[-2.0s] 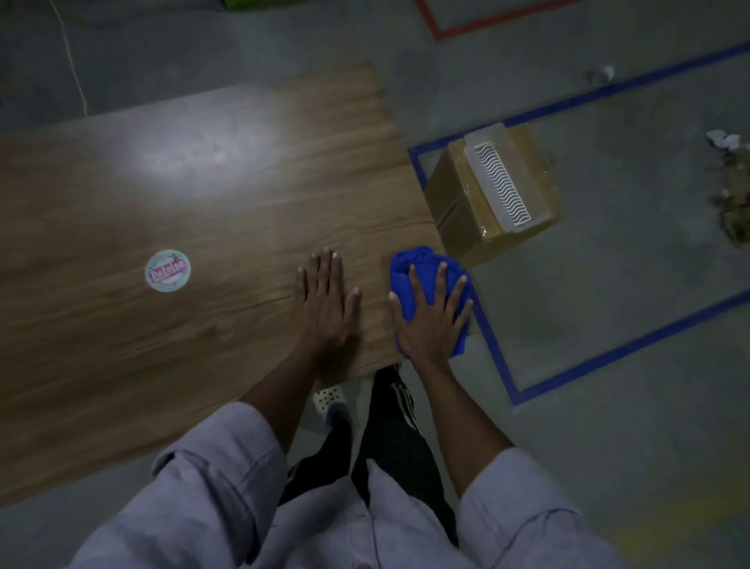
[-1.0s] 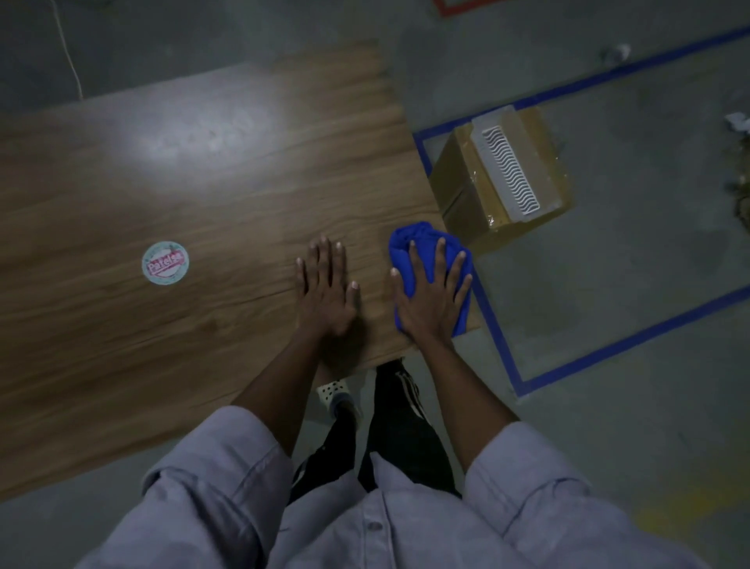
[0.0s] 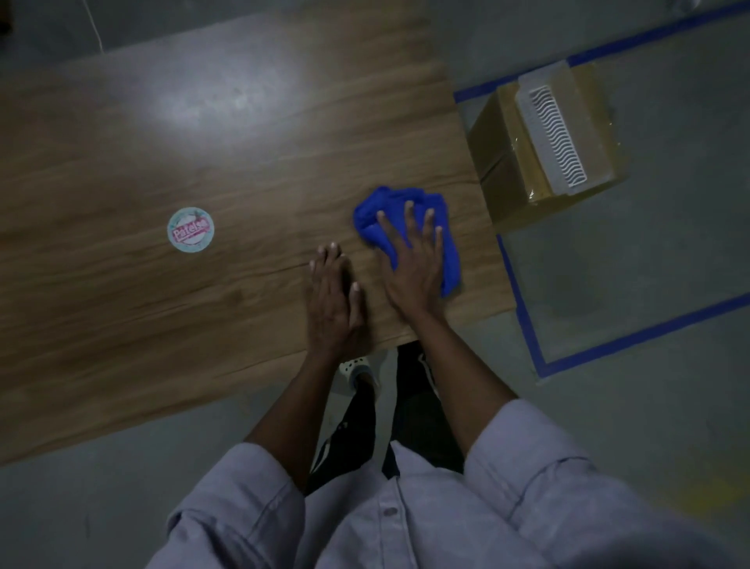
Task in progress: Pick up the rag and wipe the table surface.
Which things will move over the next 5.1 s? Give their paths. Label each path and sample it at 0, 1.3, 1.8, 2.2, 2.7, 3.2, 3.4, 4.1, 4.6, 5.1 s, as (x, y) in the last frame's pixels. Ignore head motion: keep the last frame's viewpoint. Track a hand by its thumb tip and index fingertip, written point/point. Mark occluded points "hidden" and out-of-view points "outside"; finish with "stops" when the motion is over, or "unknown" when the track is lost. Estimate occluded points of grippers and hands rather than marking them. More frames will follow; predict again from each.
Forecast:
blue rag: (410, 237) (460, 244) (412, 252) (390, 176) (421, 166) (428, 196) (425, 156) (399, 143) (422, 138) (412, 146)
left hand: (352, 283)/(341, 257) (365, 261)/(349, 226) (344, 256)/(337, 243) (331, 196)/(320, 170) (338, 196)/(318, 158) (339, 196)/(318, 158) (338, 196)/(316, 157) (337, 199)/(319, 159) (324, 156)/(314, 143) (321, 141)/(304, 100)
right hand: (380, 250)/(388, 214) (430, 247)/(444, 215) (379, 268)/(389, 229) (355, 189)/(368, 151) (383, 178)/(397, 141) (394, 214)/(405, 175) (386, 169)/(403, 131) (356, 156)/(372, 118) (377, 149)/(399, 111) (371, 156)/(391, 118)

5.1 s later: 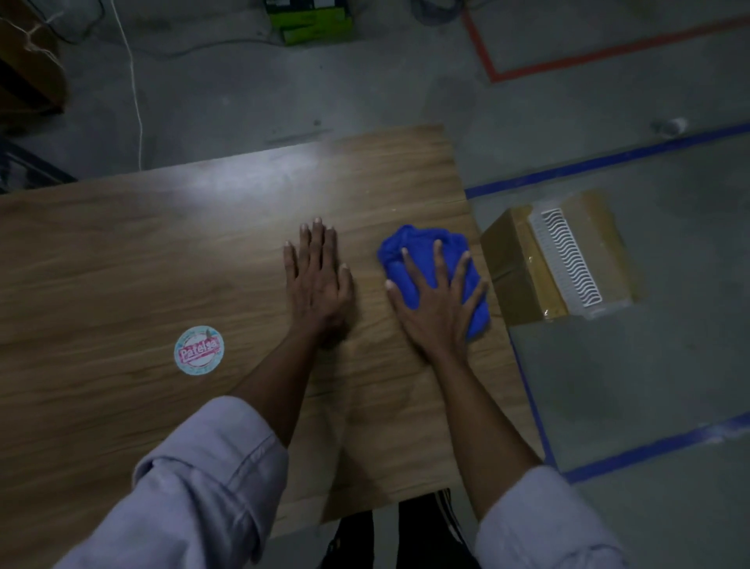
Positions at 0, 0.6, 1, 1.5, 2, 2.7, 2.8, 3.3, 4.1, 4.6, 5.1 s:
blue rag: (434, 279) (413, 267) (378, 222) (426, 213) (407, 237) (439, 227) (429, 213) (418, 185) (391, 157) (387, 153) (357, 186)
left hand: (342, 267)/(328, 228) (336, 259)/(314, 226) (335, 257)/(314, 225) (358, 248)/(346, 214) (370, 222)/(362, 199) (444, 225)/(420, 188) (430, 204)/(404, 169) (422, 211)/(421, 178) (385, 176)/(376, 147) (384, 168)/(376, 139) (356, 205)/(342, 173)
right hand: (392, 286)/(413, 250) (377, 285)/(389, 246) (345, 237)/(355, 201) (388, 221)/(406, 189) (366, 257)/(382, 215) (438, 279)/(440, 246) (444, 255)/(443, 225) (421, 205)/(434, 180) (402, 169)/(409, 143) (398, 163)/(405, 136) (368, 194)/(371, 166)

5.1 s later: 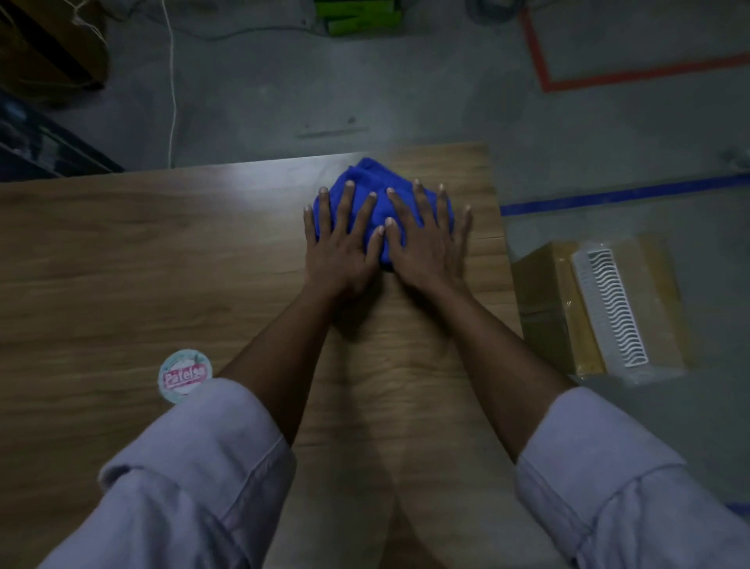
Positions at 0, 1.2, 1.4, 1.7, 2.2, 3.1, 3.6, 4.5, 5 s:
blue rag: (381, 211) (329, 257) (354, 299) (365, 308) (367, 293) (382, 332) (382, 346) (331, 324) (379, 330)
left hand: (378, 233)/(366, 194) (326, 278)/(310, 237) (352, 327)/(340, 282) (314, 331)/(304, 291) (313, 332)/(291, 291) (305, 348)/(294, 337) (302, 374)/(277, 340) (264, 385)/(257, 357) (273, 396)/(262, 359)
right hand: (393, 222)/(400, 190) (340, 268)/(344, 233) (369, 315)/(378, 275) (346, 332)/(344, 287) (333, 311)/(350, 268) (343, 344)/(369, 302) (354, 367)/(368, 333) (294, 354)/(309, 307) (331, 347)/(360, 301)

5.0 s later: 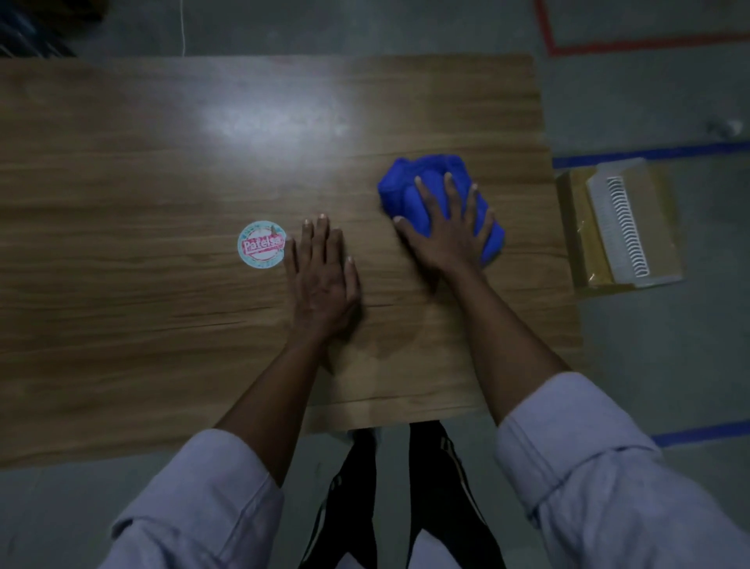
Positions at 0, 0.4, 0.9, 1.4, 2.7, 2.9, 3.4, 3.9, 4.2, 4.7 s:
blue rag: (441, 206) (475, 280) (469, 314) (454, 306) (458, 136) (456, 158) (439, 71) (430, 101) (395, 96) (391, 154)
left hand: (346, 261)/(334, 230) (364, 267)/(354, 236) (425, 302)/(409, 270) (412, 331)/(395, 309) (407, 186)/(391, 164) (391, 153)/(372, 132) (374, 138)/(355, 112) (373, 135)/(348, 115) (377, 136)/(349, 101) (367, 221)/(348, 178)
right hand: (397, 221)/(422, 183) (436, 292)/(465, 254) (429, 343)/(448, 297) (415, 331)/(434, 286) (426, 153)/(444, 119) (422, 182)/(438, 145) (404, 90)/(421, 55) (401, 122)/(417, 85) (369, 126)/(373, 86) (359, 180)/(371, 140)

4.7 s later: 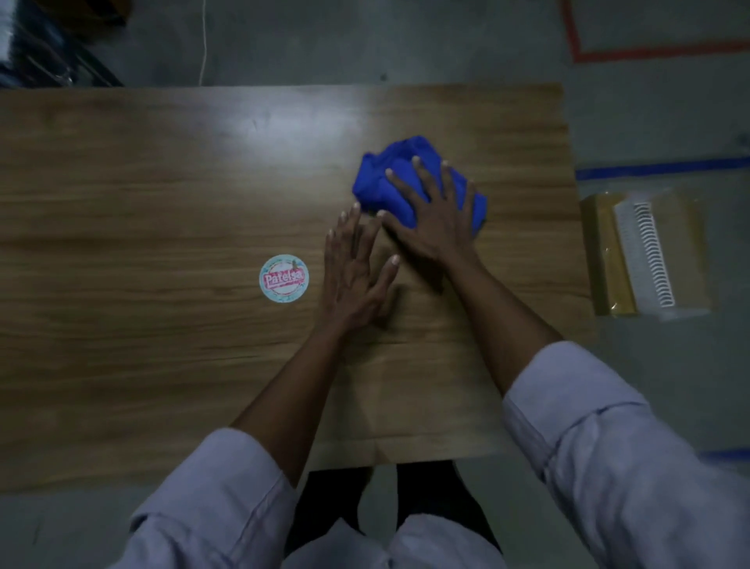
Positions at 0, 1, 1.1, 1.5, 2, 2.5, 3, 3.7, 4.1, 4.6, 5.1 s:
blue rag: (418, 189) (468, 342) (465, 323) (435, 404) (436, 444) (502, 437) (626, 140) (543, 186) (588, 180) (542, 271) (552, 271)
left hand: (393, 259)/(375, 215) (364, 386)/(352, 323) (364, 387)/(352, 323) (364, 405)/(354, 344) (363, 428)/(358, 377) (414, 411)/(434, 405) (485, 265)/(466, 243) (488, 234)/(462, 192) (500, 299)/(471, 242) (528, 334)/(492, 282) (526, 356)/(484, 298)
right hand: (385, 215)/(398, 173) (433, 366)/(447, 322) (426, 340)/(444, 298) (406, 434)/(405, 390) (411, 477)/(402, 430) (515, 448)/(516, 398) (608, 200)/(607, 183) (543, 235)/(513, 185) (619, 218)/(597, 167) (536, 322)/(517, 274) (565, 303)/(530, 258)

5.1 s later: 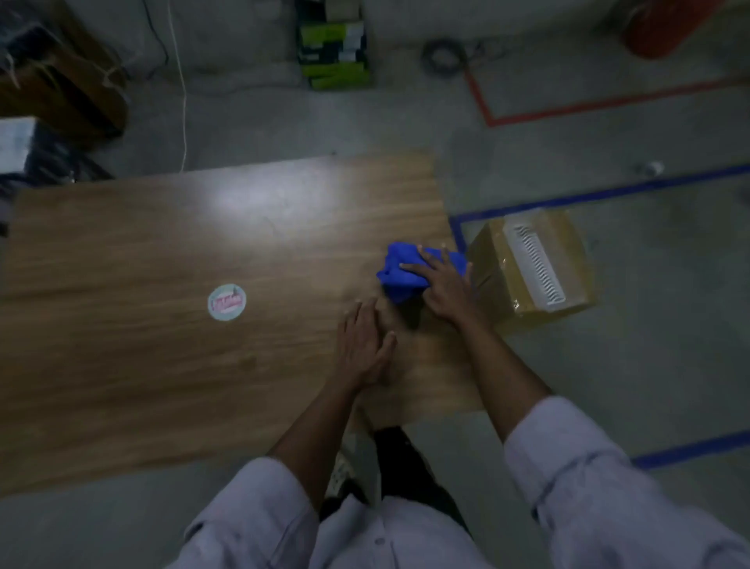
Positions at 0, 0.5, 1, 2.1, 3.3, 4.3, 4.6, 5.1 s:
blue rag: (420, 271) (433, 375) (416, 344) (366, 210) (368, 297) (380, 409) (375, 431) (344, 381)
left hand: (394, 330)/(372, 297) (392, 400)/(368, 354) (360, 356)/(352, 326) (348, 272)/(334, 231) (345, 342)/(334, 301) (337, 452)/(332, 409) (298, 431)/(313, 417) (306, 400)/(296, 358)
right hand: (433, 293)/(404, 264) (443, 412)/(411, 374) (443, 358)/(418, 326) (354, 231)/(347, 214) (370, 333)/(347, 297) (379, 447)/(353, 409) (402, 438)/(384, 409) (349, 384)/(360, 352)

